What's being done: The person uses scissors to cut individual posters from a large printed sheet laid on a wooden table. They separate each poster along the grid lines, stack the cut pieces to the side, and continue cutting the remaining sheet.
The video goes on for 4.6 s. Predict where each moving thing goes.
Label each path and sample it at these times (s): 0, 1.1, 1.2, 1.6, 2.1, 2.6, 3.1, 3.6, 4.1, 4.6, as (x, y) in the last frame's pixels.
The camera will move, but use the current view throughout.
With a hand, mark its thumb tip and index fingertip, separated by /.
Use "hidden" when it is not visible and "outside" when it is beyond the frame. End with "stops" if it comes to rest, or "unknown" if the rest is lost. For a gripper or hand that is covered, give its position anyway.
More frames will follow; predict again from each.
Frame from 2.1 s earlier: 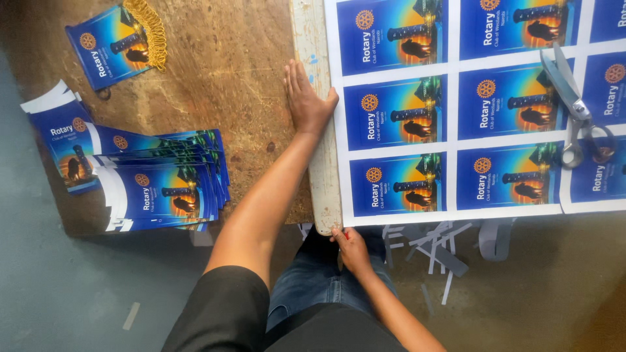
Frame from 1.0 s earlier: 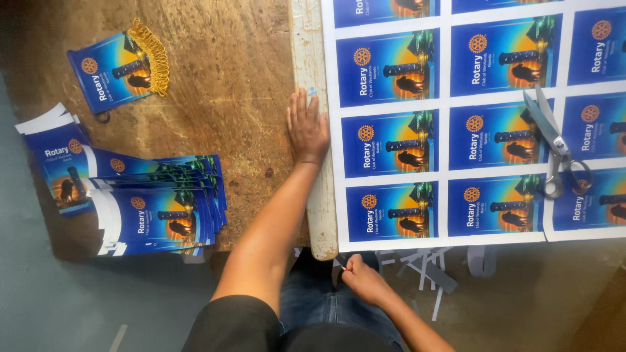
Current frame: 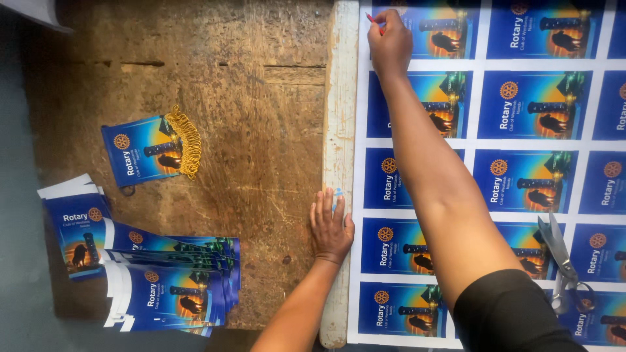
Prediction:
long white straightedge: (338, 181) (336, 193) (337, 196) (337, 200) (333, 200) (277, 230) (257, 272) (250, 271) (252, 274) (285, 314)
red pen: (373, 21) (358, 117) (357, 162) (348, 322) outside outside (312, 289) (244, 238) (226, 255) (226, 255)
left hand: (348, 214)/(343, 197) (346, 212)/(341, 196) (346, 211)/(340, 196) (345, 210)/(339, 194) (350, 215)/(336, 197) (294, 244)/(280, 228) outside outside/(273, 351) outside (332, 351)/(330, 341)
right hand: (378, 27)/(376, 21) (358, 120)/(360, 124) (356, 165)/(358, 164) (349, 334)/(350, 334) outside outside (306, 311)/(305, 292) (245, 263)/(240, 244) (342, 339)/(340, 320) outside

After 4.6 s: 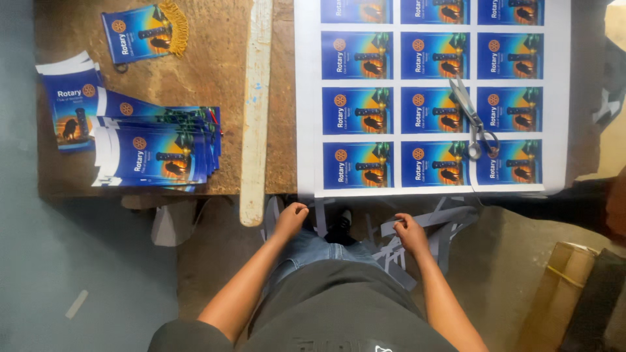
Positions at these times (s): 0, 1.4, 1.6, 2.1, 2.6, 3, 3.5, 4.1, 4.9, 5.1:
large metal scissors: (474, 120) (474, 120) (474, 120) (471, 120) (469, 132) (370, 200) (321, 212) (313, 203) (313, 193) (313, 186)
large printed poster sheet: (434, 57) (434, 57) (434, 57) (434, 57) (428, 105) (427, 113) (418, 118) (413, 122) (415, 119) (417, 117)
left hand: (308, 210)/(306, 208) (287, 250)/(285, 249) (294, 245)/(290, 244) (306, 204)/(289, 200) (300, 197)/(300, 203) (299, 189)/(299, 194) stops
right hand: (395, 224)/(395, 217) (442, 245)/(440, 241) (464, 216)/(464, 210) (472, 151)/(482, 138) (452, 154)/(453, 153) (362, 228)/(363, 233) (321, 240)/(323, 245) (304, 223)/(309, 232) (303, 211)/(310, 222) (302, 204)/(310, 216)

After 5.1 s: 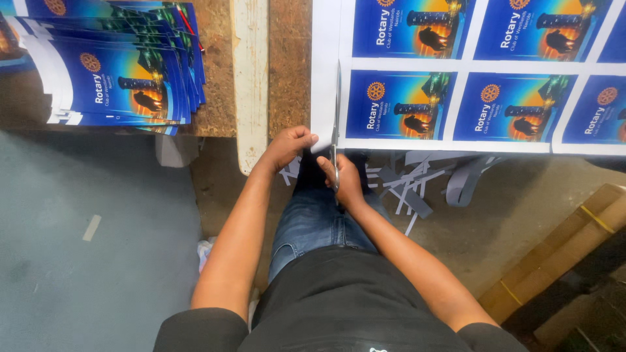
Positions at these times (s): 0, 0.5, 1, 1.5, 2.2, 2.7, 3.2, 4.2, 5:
large metal scissors: (335, 135) (336, 120) (335, 113) (336, 99) (337, 74) (336, 55) (338, 39) outside (439, 205)
large printed poster sheet: (509, 24) (514, 18) (514, 13) (516, 11) (522, 5) outside outside outside outside
left hand: (316, 138)/(311, 143) (316, 138)/(311, 143) (317, 139)/(311, 144) (316, 140)/(310, 145) (315, 141)/(309, 147) (315, 142)/(308, 147) (314, 143)/(308, 148) (312, 143)/(306, 148) (314, 130)/(315, 129)
right hand: (319, 157)/(328, 172) (319, 143)/(330, 160) (318, 136)/(330, 155) (319, 127)/(331, 146) (321, 102)/(333, 121) (320, 83)/(332, 103) (318, 69)/(331, 90) (316, 32)/(331, 55) (430, 233)/(443, 244)

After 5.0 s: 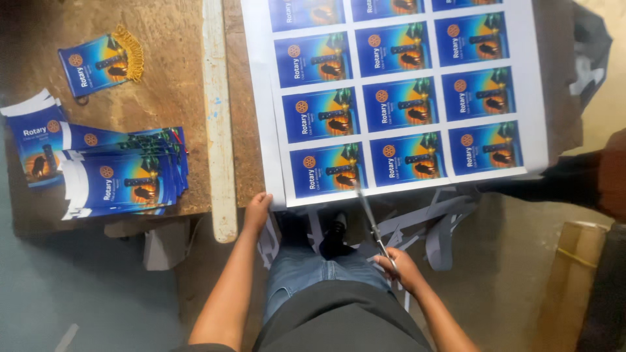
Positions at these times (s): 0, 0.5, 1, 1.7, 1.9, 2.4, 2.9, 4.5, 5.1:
large metal scissors: (377, 234) (437, 228) (527, 204) (341, 179) (320, 160) (285, 124) (353, 131) (476, 183) (347, 164)
left hand: (271, 196)/(273, 196) (266, 192)/(263, 190) (268, 184)/(267, 187) (271, 154)/(269, 154) (269, 141)/(266, 143) (267, 140)/(268, 143) (256, 134)/(256, 140) (275, 136)/(273, 149) (262, 126)/(263, 132)
right hand: (375, 258)/(388, 265) (424, 246)/(425, 253) (496, 218)/(491, 226) (335, 198)/(341, 211) (312, 178)/(327, 192) (282, 138)/(291, 153) (346, 146)/(353, 162) (463, 198)/(473, 215) (335, 191)/(357, 201)

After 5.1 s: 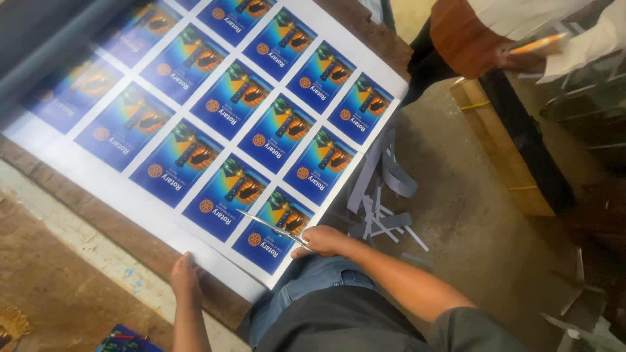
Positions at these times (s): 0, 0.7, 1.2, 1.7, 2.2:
large metal scissors: (281, 231) (225, 240) (172, 227) (196, 241) (167, 225)
large printed poster sheet: (230, 100) (231, 113) (226, 106) (209, 115) (212, 115)
left hand: (188, 256)/(193, 258) (207, 284)/(196, 265) (189, 263)/(191, 264) (184, 263)/(184, 265) (190, 262)/(191, 266)
right hand: (291, 259)/(313, 249) (236, 256)/(256, 255) (177, 250)/(196, 250) (206, 260)/(222, 260) (169, 246)/(190, 247)

